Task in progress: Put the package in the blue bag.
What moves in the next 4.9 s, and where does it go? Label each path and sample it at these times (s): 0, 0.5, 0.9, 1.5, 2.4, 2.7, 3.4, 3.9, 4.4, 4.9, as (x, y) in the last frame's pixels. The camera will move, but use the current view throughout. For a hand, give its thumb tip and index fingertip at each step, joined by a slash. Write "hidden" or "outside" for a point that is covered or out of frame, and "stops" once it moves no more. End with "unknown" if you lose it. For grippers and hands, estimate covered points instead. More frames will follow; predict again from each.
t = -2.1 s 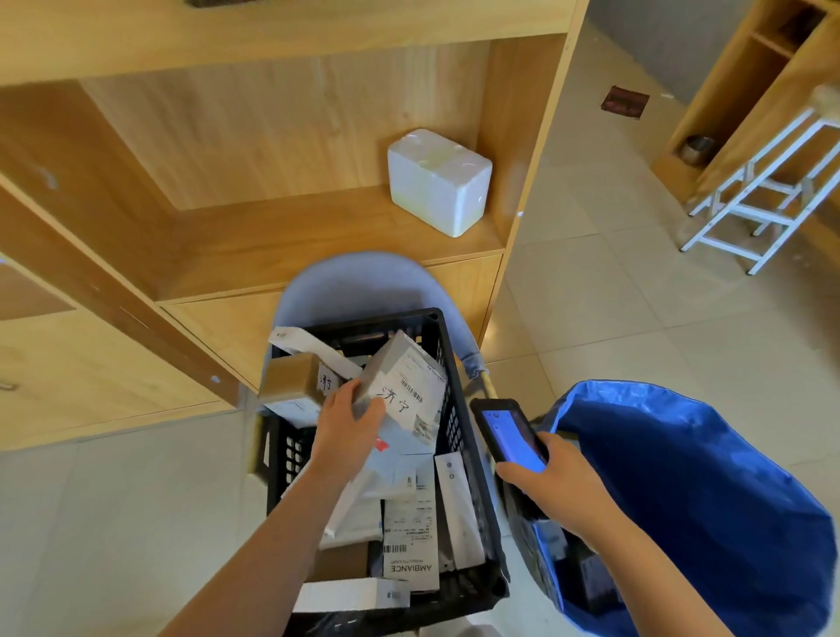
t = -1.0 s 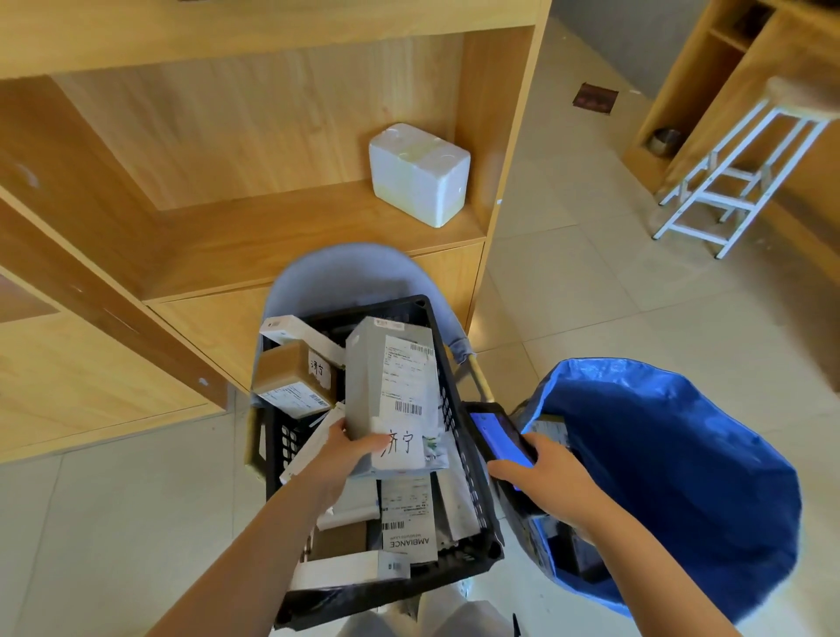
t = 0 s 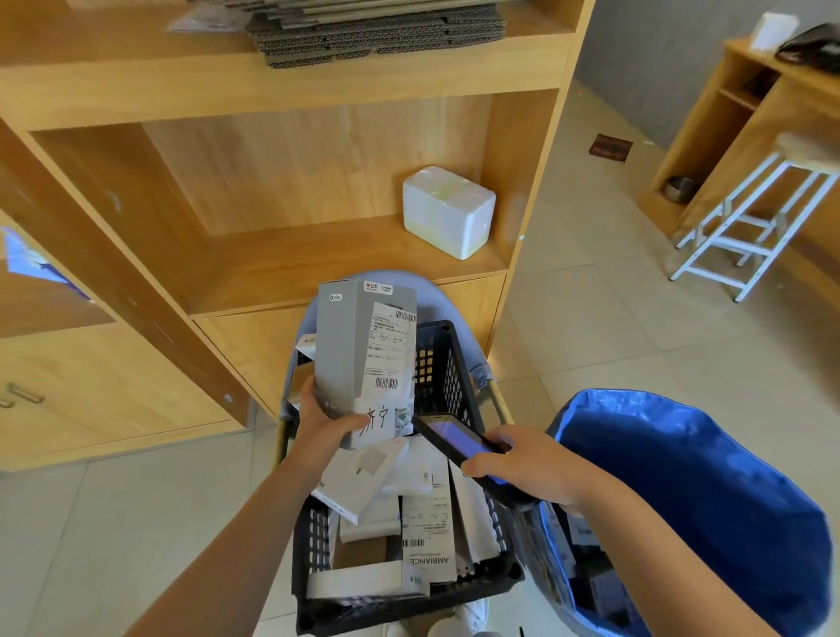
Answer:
black handheld scanner: (470, 452) (569, 471) (750, 517) (727, 536) (687, 535) (723, 516) (633, 456) (504, 452) (486, 460) (458, 460)
large gray box: (366, 357) (445, 363) (580, 415) (599, 519) (616, 510) stops
flat white box: (358, 478) (358, 478) (358, 478) (358, 478) (358, 478) (358, 478) (358, 478) (369, 451) (363, 446) (345, 434)
left hand: (368, 421)/(329, 372) (424, 395)/(415, 370) (599, 415)/(584, 401) (632, 492)/(597, 493) (628, 515)/(615, 509) (644, 486)/(634, 475) (544, 428)/(545, 411) (374, 485)/(360, 455) (363, 493)/(348, 442) (346, 449)/(344, 434)
right hand: (460, 465)/(479, 464) (555, 481)/(561, 482) (734, 520)/(739, 542) (716, 532)/(727, 553) (677, 531)/(679, 543) (712, 510)/(717, 529) (624, 463)/(632, 469) (486, 461)/(508, 464) (471, 472)/(494, 468) (449, 474)/(464, 470)

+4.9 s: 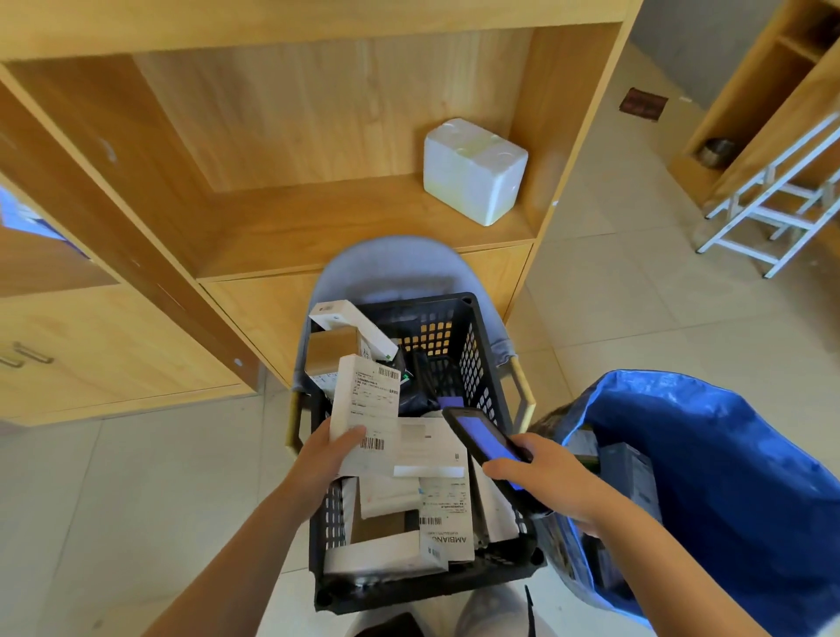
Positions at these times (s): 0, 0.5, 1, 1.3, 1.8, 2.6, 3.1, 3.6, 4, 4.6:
black handheld scanner: (488, 449) (465, 476) (470, 482) (543, 476) (734, 545) (665, 506) (621, 490) (667, 480) (717, 465) (606, 428)
flat white box: (365, 415) (372, 411) (376, 407) (433, 402) (623, 430) (574, 467) (549, 452) (548, 453) (548, 453) hidden
left hand: (365, 430)/(362, 414) (360, 408)/(370, 403) (364, 405)/(371, 397) (418, 394)/(421, 388) (598, 415)/(596, 411) (573, 467)/(562, 464) (551, 460)/(539, 454) (593, 456)/(584, 441) (631, 423)/(626, 405) (471, 413)/(471, 390)
right hand: (479, 466)/(494, 460) (460, 490)/(474, 482) (465, 495)/(476, 490) (530, 489)/(548, 487) (725, 556)/(740, 566) (655, 506)/(663, 519) (613, 492)/(618, 502) (660, 478)/(666, 493) (707, 471)/(717, 481) (592, 441)/(614, 454)

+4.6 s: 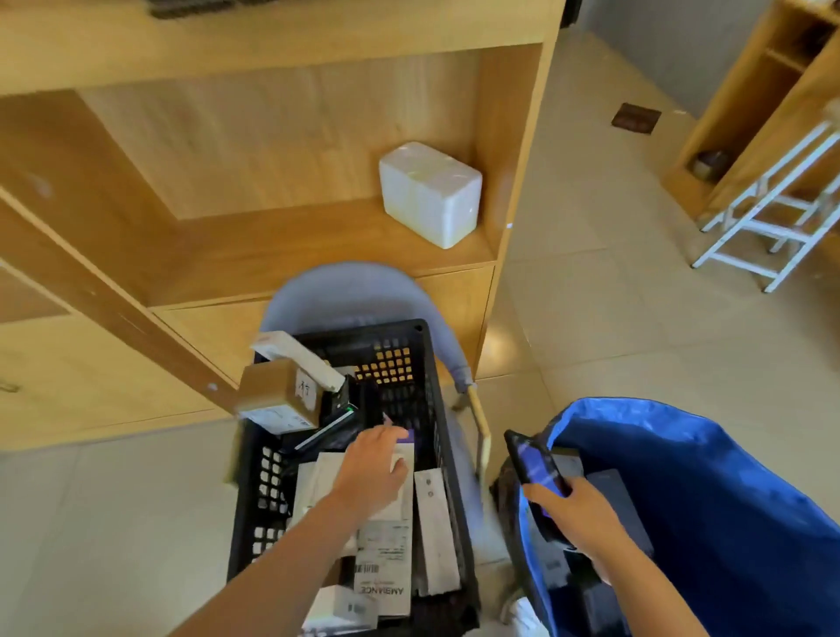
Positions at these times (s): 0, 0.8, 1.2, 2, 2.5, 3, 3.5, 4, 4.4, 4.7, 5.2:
black handheld scanner: (538, 473) (442, 502) (448, 498) (392, 506) (393, 516) (482, 529) (692, 612) (661, 559) (619, 541) (624, 540) (686, 542)
flat white box: (352, 483) (360, 485) (357, 480) (321, 456) (323, 465) (386, 450) (580, 487) (567, 527) (549, 533) (557, 521) (552, 524)
left hand: (401, 453)/(406, 427) (349, 517)/(353, 457) (342, 497)/(348, 464) (295, 449)/(308, 456) (297, 457)/(310, 462) (359, 438)/(367, 435) (569, 468)/(572, 465) (559, 508)/(552, 515) (542, 517)/(542, 521) (549, 521)/(547, 523) (594, 498)/(590, 491)
right hand: (521, 488)/(547, 502) (423, 518)/(454, 510) (430, 515)/(460, 507) (377, 523)/(408, 519) (379, 536)/(406, 525) (464, 546)/(488, 552) (676, 620)/(694, 636) (652, 557)/(658, 579) (608, 541)/(613, 555) (614, 536)/(619, 549) (676, 539)/(685, 561)

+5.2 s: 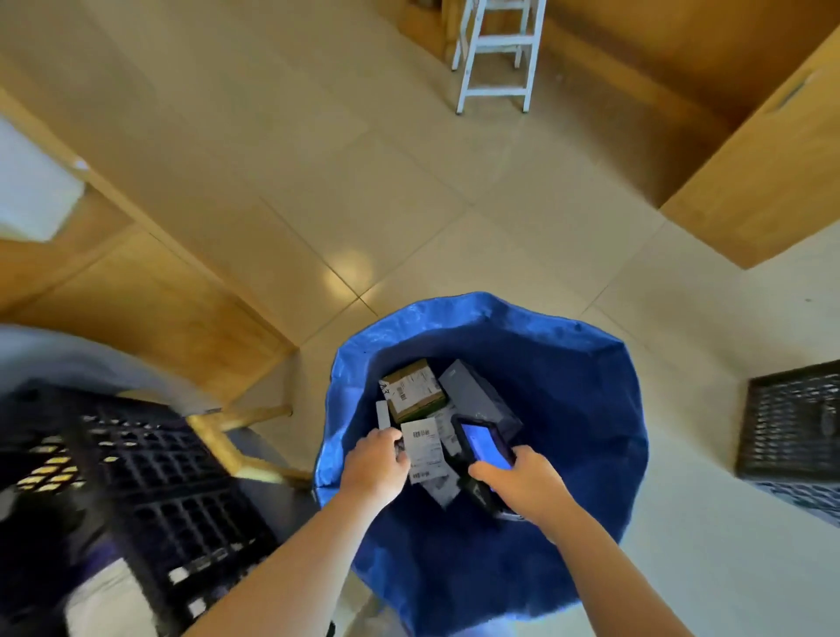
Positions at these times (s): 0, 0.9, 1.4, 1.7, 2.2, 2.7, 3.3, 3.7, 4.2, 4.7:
black handheld scanner: (486, 452) outside outside outside outside outside outside outside (561, 496) (502, 453)
small brown cardboard box: outside outside outside outside outside outside outside (215, 588) (425, 493) (433, 481)
left hand: (400, 448)/(400, 436) outside outside outside outside outside outside (157, 608)/(142, 555) (414, 492)/(392, 466) (431, 471)/(409, 453)
right hand: (468, 465)/(497, 466) outside outside outside outside outside outside outside (544, 513)/(566, 516) (492, 462)/(508, 466)

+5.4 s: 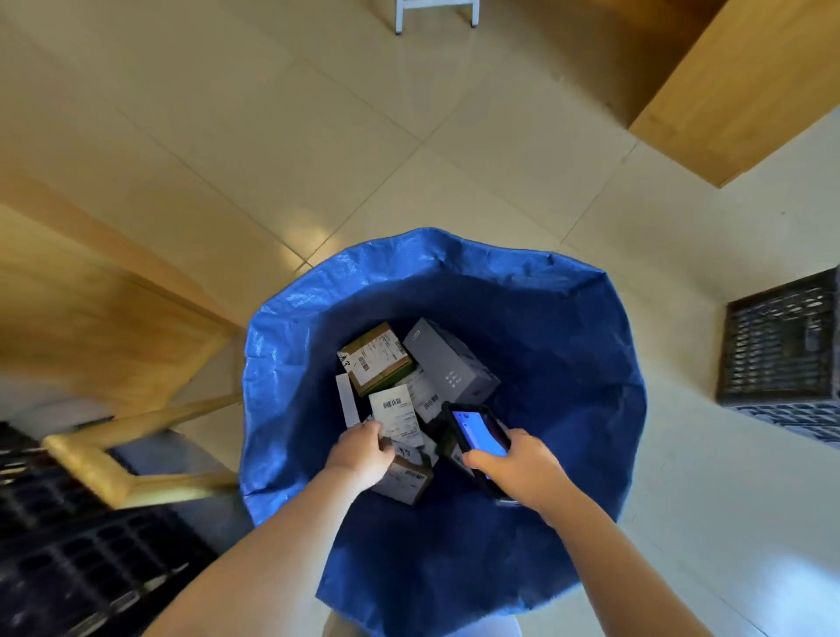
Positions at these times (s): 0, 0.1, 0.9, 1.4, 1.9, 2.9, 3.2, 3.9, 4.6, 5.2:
black handheld scanner: (480, 439) (481, 448) outside outside outside outside outside outside outside (495, 518)
small flat white box: outside outside outside outside outside outside outside outside outside (342, 481)
left hand: (391, 445)/(387, 438) (382, 444)/(376, 427) outside outside outside outside outside outside outside (314, 499)/(325, 464)
right hand: (466, 455)/(491, 448) (463, 468)/(493, 453) outside outside outside outside unknown

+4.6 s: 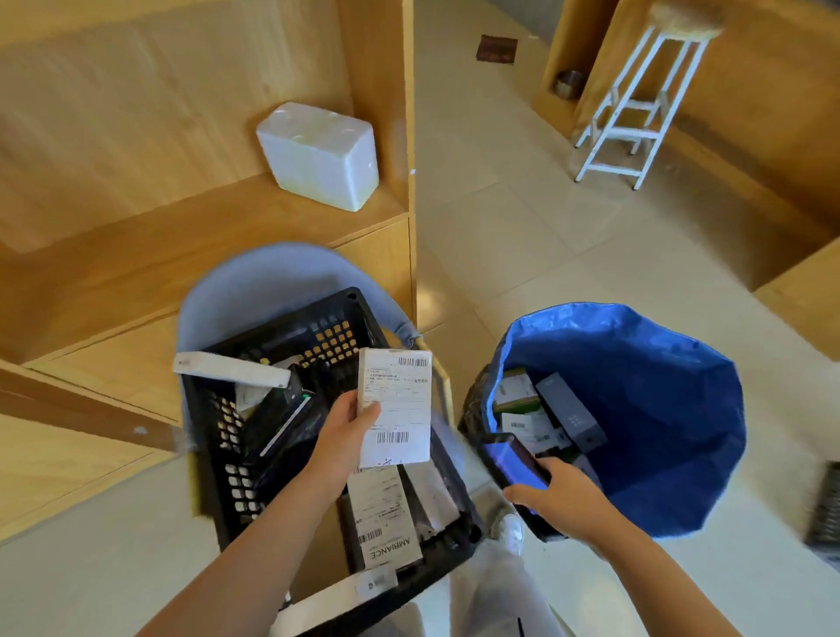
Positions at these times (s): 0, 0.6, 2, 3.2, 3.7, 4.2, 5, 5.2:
black handheld scanner: (518, 470) (659, 444) (597, 430) (551, 386) (435, 451) (420, 462) (427, 458) (430, 458)
small flat white box: (394, 407) (591, 393) (556, 419) hidden (501, 439) stops
long flat white box: (335, 600) (335, 600) (335, 600) (335, 600) (335, 600) (338, 604) (347, 548) (373, 543)
left hand: (376, 406)/(374, 393) (567, 402)/(565, 394) (547, 429)/(540, 420) (452, 399)/(452, 378) (341, 525)/(343, 525) (355, 619)/(363, 570) (336, 526)/(346, 516) (358, 542)/(353, 521)
right hand: (504, 490)/(520, 482) (647, 448)/(661, 459) (588, 431)/(594, 436) (542, 407)/(555, 408) (421, 470)/(446, 459) (406, 483)/(432, 468) (413, 479)/(440, 462) (417, 479)/(442, 461)

